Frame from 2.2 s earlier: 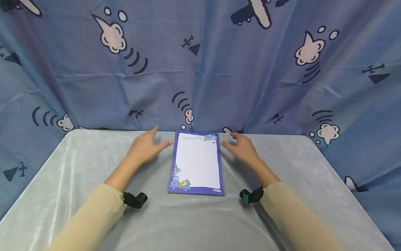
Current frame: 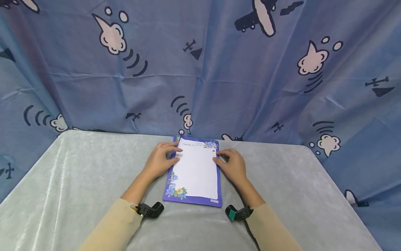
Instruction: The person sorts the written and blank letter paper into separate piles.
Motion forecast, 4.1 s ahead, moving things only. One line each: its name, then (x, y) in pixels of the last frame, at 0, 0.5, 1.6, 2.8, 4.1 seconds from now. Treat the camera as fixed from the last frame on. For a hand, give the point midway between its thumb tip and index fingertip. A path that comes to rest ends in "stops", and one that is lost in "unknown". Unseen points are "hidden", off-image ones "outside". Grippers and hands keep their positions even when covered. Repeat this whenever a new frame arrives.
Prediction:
purple-bordered written letter paper: (194, 171) (194, 170) (196, 167) (197, 169) (218, 176)
left hand: (187, 154) (186, 155) (186, 154) (188, 155) (208, 164)
right hand: (222, 156) (222, 156) (222, 154) (222, 155) (239, 160)

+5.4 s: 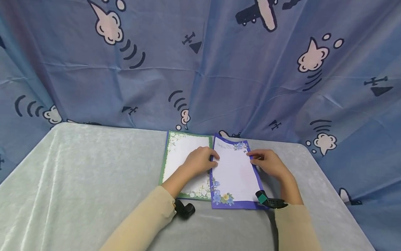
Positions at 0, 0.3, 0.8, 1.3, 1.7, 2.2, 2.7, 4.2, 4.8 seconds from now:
left hand: (225, 161) (225, 162) (225, 160) (222, 157) (219, 153) (197, 158) (179, 154) stops

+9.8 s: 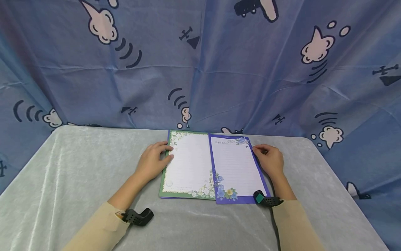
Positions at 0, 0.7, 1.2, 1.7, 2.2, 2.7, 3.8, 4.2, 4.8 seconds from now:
purple-bordered written letter paper: (236, 168) (236, 168) (236, 168) (236, 168) (234, 169) (235, 169) (235, 166) (245, 164) (248, 165)
right hand: (261, 148) (262, 148) (261, 147) (261, 148) (257, 149) (258, 149) (259, 150) (270, 149) (260, 139)

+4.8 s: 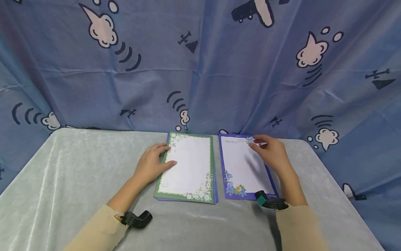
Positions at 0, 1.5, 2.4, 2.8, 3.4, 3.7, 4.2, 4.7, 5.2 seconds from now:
left hand: (180, 155) (181, 156) (179, 155) (178, 154) (177, 151) (177, 152) (176, 150) (173, 148) (173, 147)
right hand: (258, 141) (215, 155) (217, 154) (218, 150) (217, 151) (216, 153) (216, 152) (214, 154) (213, 155)

